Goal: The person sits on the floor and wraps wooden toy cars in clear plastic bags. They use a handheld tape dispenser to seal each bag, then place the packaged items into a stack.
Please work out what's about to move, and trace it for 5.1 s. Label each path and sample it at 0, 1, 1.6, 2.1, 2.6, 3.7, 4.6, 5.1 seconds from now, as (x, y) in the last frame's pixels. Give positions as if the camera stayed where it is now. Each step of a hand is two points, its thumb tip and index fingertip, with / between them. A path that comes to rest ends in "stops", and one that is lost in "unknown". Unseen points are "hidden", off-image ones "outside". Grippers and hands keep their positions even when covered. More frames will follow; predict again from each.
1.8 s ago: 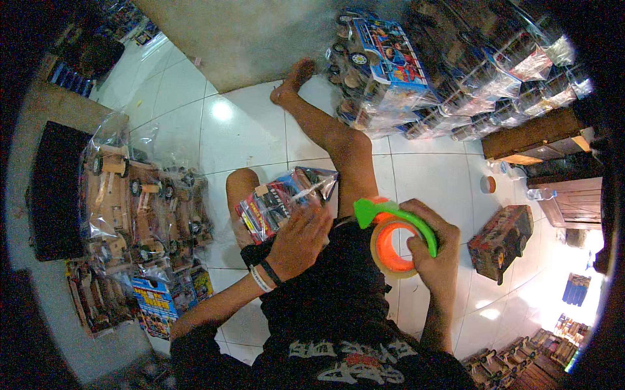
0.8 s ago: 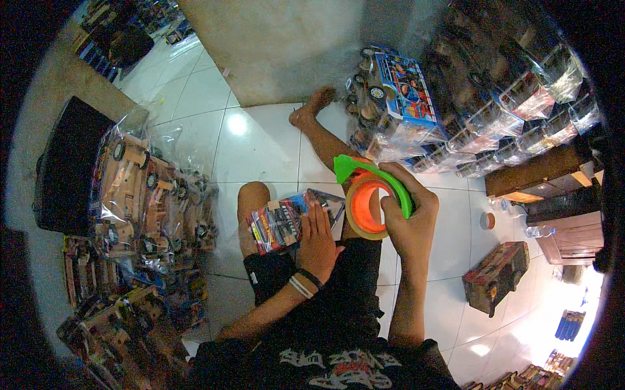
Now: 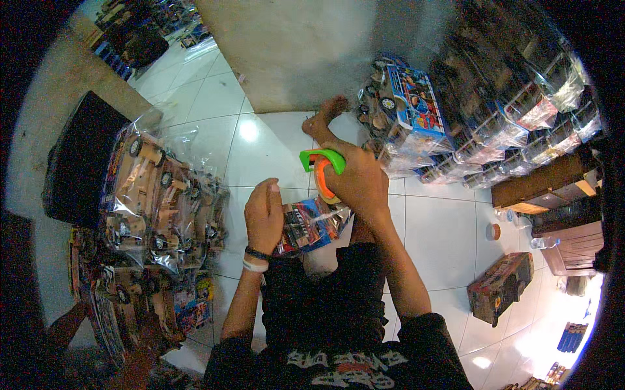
green and orange tape dispenser: (326, 172) (317, 205) (324, 216) (348, 268) (344, 275) (396, 278) (398, 286) (398, 286)
bagged toy truck with red and blue artwork: (309, 226) (297, 229) (297, 237) (313, 230) (305, 228) (307, 225) (319, 211) (260, 227)
left hand: (274, 187)/(279, 185) (305, 191)/(297, 192) (307, 236)/(315, 194) (312, 237)/(297, 211) (326, 261)/(344, 245) (310, 195)/(306, 194) (304, 236)/(300, 174) (178, 266)/(144, 151)
right hand: (328, 164)/(327, 148) (319, 211)/(317, 192) (331, 229)/(326, 209) (354, 292)/(353, 260) (348, 290)/(342, 268) (396, 282)/(403, 276) (396, 240)/(406, 228) (335, 271)/(331, 221)

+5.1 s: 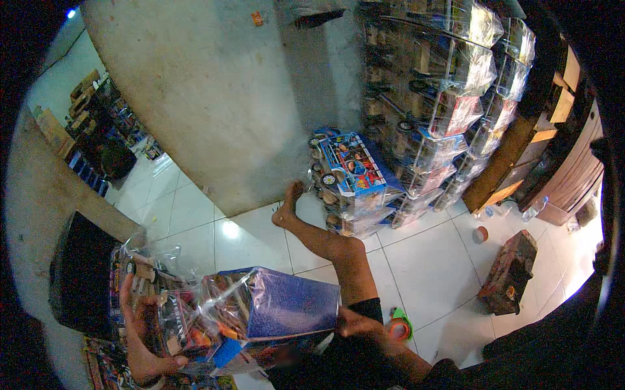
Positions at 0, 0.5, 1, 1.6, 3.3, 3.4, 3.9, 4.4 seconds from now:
bagged toy truck with red and blue artwork: (249, 320) (273, 330) (319, 179) (349, 147) (355, 144) (356, 144) (344, 136) (344, 136)
left hand: (188, 358)/(141, 277) (184, 327)/(184, 304) (224, 327)/(238, 322) (263, 335)/(274, 333) (274, 333)/(278, 337) (275, 333)/(278, 338) (275, 332)/(278, 338) (255, 330)/(263, 333)
right hand: (333, 338)/(317, 297) (327, 336)/(328, 310) (366, 212)/(371, 211) (356, 201)/(396, 189) (289, 146)/(313, 129) (292, 145)/(316, 129) (298, 178)/(301, 146) (326, 289)/(318, 266)

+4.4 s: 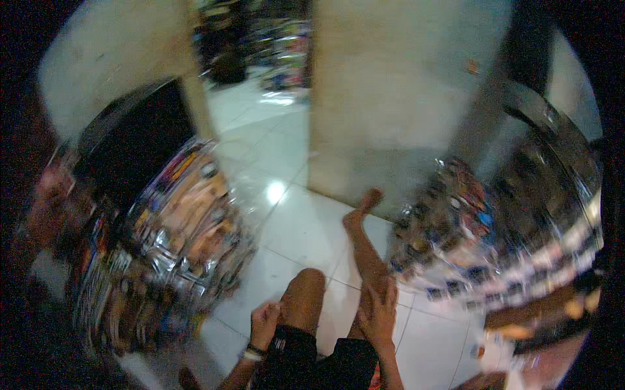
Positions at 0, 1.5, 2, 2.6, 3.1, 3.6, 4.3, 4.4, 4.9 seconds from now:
bagged purple Booyah toy truck: (176, 200) (176, 200) (169, 160) (330, 252) (346, 260) (319, 269) (323, 306) (325, 305) (312, 308)
left hand: (278, 305)/(280, 311) (248, 155)/(242, 134) (154, 58)/(157, 54) (377, 16)/(330, 38) (349, 92)/(325, 114) (353, 340)/(342, 327) outside outside/(332, 388) outside
right hand: (361, 311)/(371, 289) (368, 306)/(381, 286) (370, 307)/(384, 287) (343, 376)/(353, 365) (365, 371)/(370, 379) (331, 387)/(329, 388) (327, 228)/(318, 219) (332, 210)/(330, 208) (319, 199)/(322, 190)

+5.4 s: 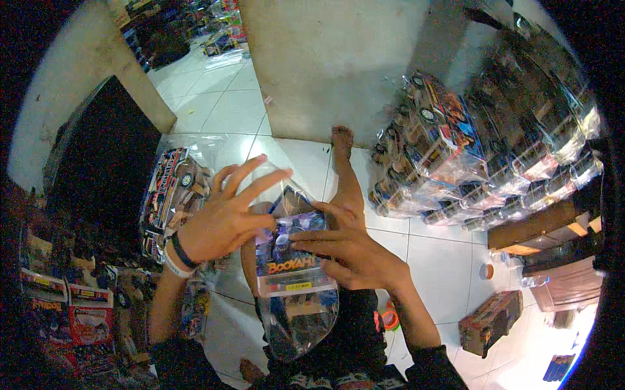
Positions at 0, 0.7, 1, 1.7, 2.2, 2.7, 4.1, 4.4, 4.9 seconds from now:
green and orange tape dispenser: (391, 316) (391, 316) (389, 317) (308, 225) (379, 234) (302, 222) (390, 259) (402, 289) (387, 316)
bagged purple Booyah toy truck: (296, 268) (299, 278) (304, 278) (318, 288) (337, 274) (335, 268) (318, 281) (328, 273) (333, 267)
left hand: (258, 233)/(266, 224) (308, 225)/(309, 221) (314, 222)/(314, 216) (331, 204)/(344, 188) (351, 224)/(336, 210) (290, 156)/(306, 138) (347, 292)/(353, 284) (359, 259)/(353, 254) (329, 358)/(354, 342)
right hand: (320, 267)/(297, 247) (425, 287)/(437, 272) (386, 330)/(395, 328) (332, 235)/(300, 213) (434, 244)/(401, 239) (451, 220)/(423, 208) (414, 292)/(407, 288) (413, 288)/(414, 282) (410, 297)/(420, 288)

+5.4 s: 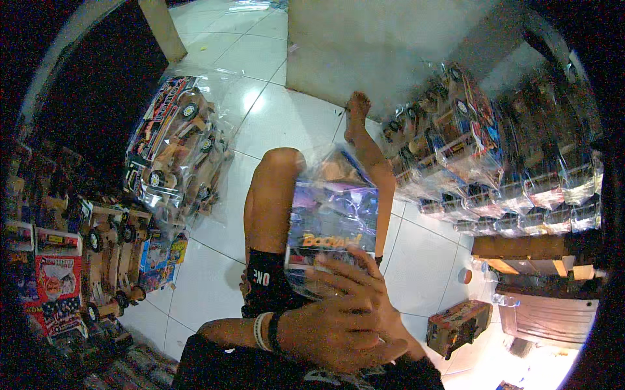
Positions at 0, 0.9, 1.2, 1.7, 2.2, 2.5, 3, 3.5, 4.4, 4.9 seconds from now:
bagged purple Booyah toy truck: (332, 226) (359, 255) (360, 260) (363, 256) (359, 243) (356, 224) (357, 234) (345, 230) (289, 242) (281, 248)
left hand: (370, 354)/(398, 342) (293, 221)/(291, 226) (289, 226)/(287, 233) (261, 254)/(272, 250) (305, 299)/(289, 268) (296, 274)/(286, 258) (292, 280)/(294, 284) (238, 260)/(236, 247) (174, 211)/(186, 212) (167, 194)/(177, 193)
right hand: (324, 314)/(311, 284) (453, 290)/(431, 313) (463, 284)/(442, 307) (468, 270)/(449, 270) (450, 252)/(434, 239) (449, 245)/(433, 231) (429, 263)/(417, 249) (419, 275)/(407, 264) (348, 298)/(330, 312) (320, 317)/(306, 324)

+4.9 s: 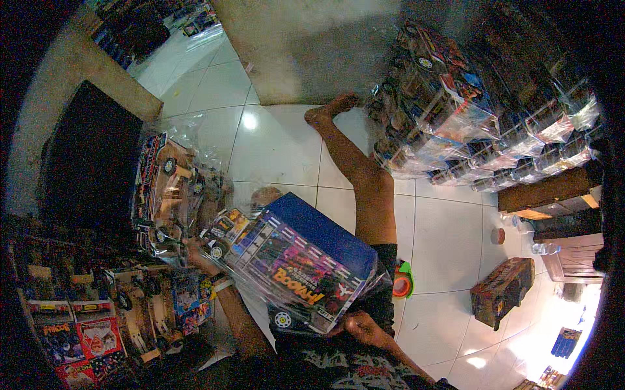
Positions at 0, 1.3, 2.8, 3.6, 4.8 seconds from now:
green and orange tape dispenser: (402, 281) (402, 281) (403, 281) (290, 161) (330, 249)
bagged purple Booyah toy truck: (296, 263) (295, 192) (313, 191) (315, 200) (315, 194)
left hand: (181, 241)/(191, 237) (229, 202)/(231, 208) (299, 200)/(295, 194) (314, 201)/(311, 197) (306, 201)/(304, 188)
right hand: (345, 322)/(336, 331) (379, 148)/(397, 145) (396, 287)/(408, 284) (299, 149)/(300, 138) (338, 262)/(334, 241)

